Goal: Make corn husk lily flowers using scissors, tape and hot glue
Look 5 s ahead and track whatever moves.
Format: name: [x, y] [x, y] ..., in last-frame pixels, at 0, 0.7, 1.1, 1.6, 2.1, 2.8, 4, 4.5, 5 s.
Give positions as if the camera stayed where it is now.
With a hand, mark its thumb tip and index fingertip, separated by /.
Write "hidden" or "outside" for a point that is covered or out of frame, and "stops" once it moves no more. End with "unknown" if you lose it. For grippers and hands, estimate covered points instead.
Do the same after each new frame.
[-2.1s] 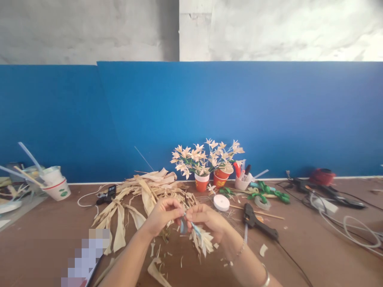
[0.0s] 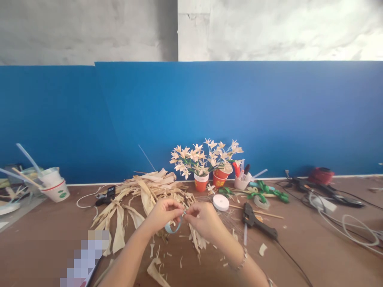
corn husk lily stem wrapped with blue tape: [194, 234] [192, 232] [195, 231] [194, 232] [193, 232] [194, 224] [195, 231] stops
small corn husk blossom: [211, 189] [211, 189] [211, 189] [211, 189] [211, 189] [210, 191] [200, 235] hidden hidden
right hand: [187, 216]/[186, 221] [188, 213]/[186, 218] [186, 217]/[187, 226] [186, 216]/[186, 222] [186, 219]/[186, 221] [215, 198]/[214, 191] [194, 215]/[189, 213] [190, 216]/[183, 201] [194, 214]/[192, 220]

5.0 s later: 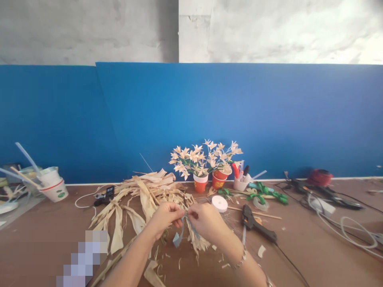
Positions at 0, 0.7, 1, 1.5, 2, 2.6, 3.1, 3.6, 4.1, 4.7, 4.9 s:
corn husk lily stem wrapped with blue tape: [192, 231] [183, 214] [184, 214] [189, 231] [190, 230] [191, 233] [192, 236] [196, 235] [191, 232] stops
left hand: [188, 211]/[182, 218] [186, 207]/[182, 214] [185, 211]/[184, 211] [184, 212]/[181, 210] [184, 208]/[180, 208] [183, 213]/[180, 210] [185, 214]/[182, 214] [183, 218]/[182, 218] [186, 215]/[182, 214] [186, 209]/[182, 209] [184, 211]/[180, 210]
right hand: [193, 215]/[191, 221] [189, 214]/[186, 219] [189, 213]/[186, 218] [188, 214]/[182, 216] [189, 211]/[185, 216] [187, 216]/[184, 221] [185, 220]/[184, 217] [184, 223]/[185, 229] [188, 215]/[184, 219] [189, 211]/[185, 214] [182, 215]/[184, 218]

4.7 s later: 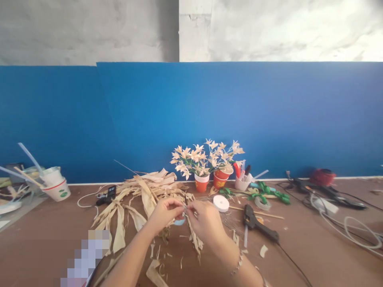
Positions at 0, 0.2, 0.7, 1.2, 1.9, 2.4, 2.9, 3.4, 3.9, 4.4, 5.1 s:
right hand: [190, 210]/[187, 214] [184, 214]/[186, 218] [183, 217]/[184, 215] [184, 222]/[187, 224] [188, 215]/[187, 218] [192, 212]/[190, 216] [185, 217]/[187, 220] [187, 212]/[187, 215] [181, 217]/[182, 222] [182, 219]/[185, 226] [186, 216]/[185, 219]

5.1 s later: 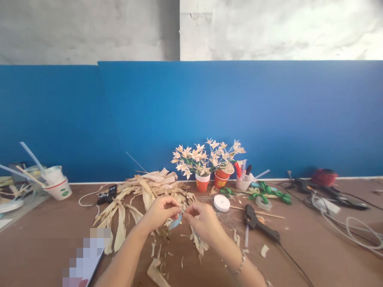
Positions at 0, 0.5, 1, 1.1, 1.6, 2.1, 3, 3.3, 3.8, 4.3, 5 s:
left hand: [183, 210]/[180, 210] [185, 210]/[179, 212] [184, 212]/[179, 215] [185, 213]/[180, 216] [185, 212]/[180, 214] [186, 211]/[181, 214] [187, 210]/[182, 209] [183, 208]/[182, 212] [184, 204]/[183, 210] [182, 207]/[181, 212] [190, 221]/[189, 223]
right hand: [187, 215]/[186, 219] [183, 218]/[185, 222] [183, 221]/[186, 226] [186, 221]/[185, 227] [183, 220]/[185, 224] [184, 219]/[186, 221] [183, 213]/[186, 220] [183, 210]/[186, 216] [187, 209]/[186, 213] [193, 207]/[189, 197] [187, 212]/[188, 215]

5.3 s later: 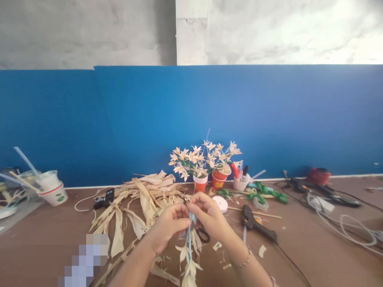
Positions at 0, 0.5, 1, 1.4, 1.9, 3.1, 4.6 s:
corn husk lily stem wrapped with blue tape: [190, 238] [178, 231] [177, 231] [174, 225] [179, 240] [173, 255] [173, 256]
black hot glue gun: [253, 222] [253, 222] [253, 222] [253, 222] [248, 217] [204, 252] [201, 252]
left hand: [193, 221]/[189, 218] [191, 210]/[188, 210] [190, 209]/[191, 209] [185, 205]/[185, 206] [193, 223]/[190, 221] [187, 237]/[186, 237] [185, 236]/[182, 236]
right hand: [189, 204]/[192, 207] [187, 205]/[191, 210] [188, 205]/[191, 210] [189, 214]/[191, 215] [249, 215]/[247, 211] [203, 246]/[202, 248] [201, 247]/[201, 249]

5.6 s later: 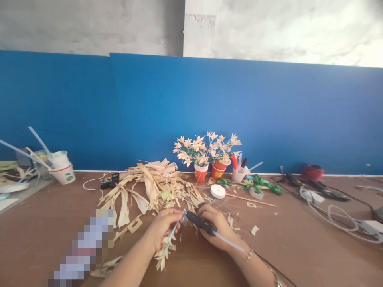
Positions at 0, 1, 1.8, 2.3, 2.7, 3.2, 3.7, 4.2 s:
corn husk lily stem wrapped with blue tape: [173, 232] [173, 232] [173, 232] [174, 232] [175, 230] [176, 234] [185, 223] [188, 220]
black hot glue gun: [201, 223] [202, 223] [202, 224] [211, 220] [245, 200] [247, 207] stops
left hand: [184, 215]/[182, 215] [185, 216]/[182, 216] [185, 216]/[182, 216] [186, 217]/[183, 220] [186, 217]/[183, 219] [189, 219]/[186, 223] [188, 218]/[189, 221] [184, 216]/[189, 220]
right hand: [202, 227]/[200, 227] [204, 229]/[201, 227] [203, 228]/[200, 227] [203, 223]/[205, 222] [247, 208]/[244, 203] [190, 222]/[185, 206] [188, 216]/[191, 222] [190, 216]/[189, 219]

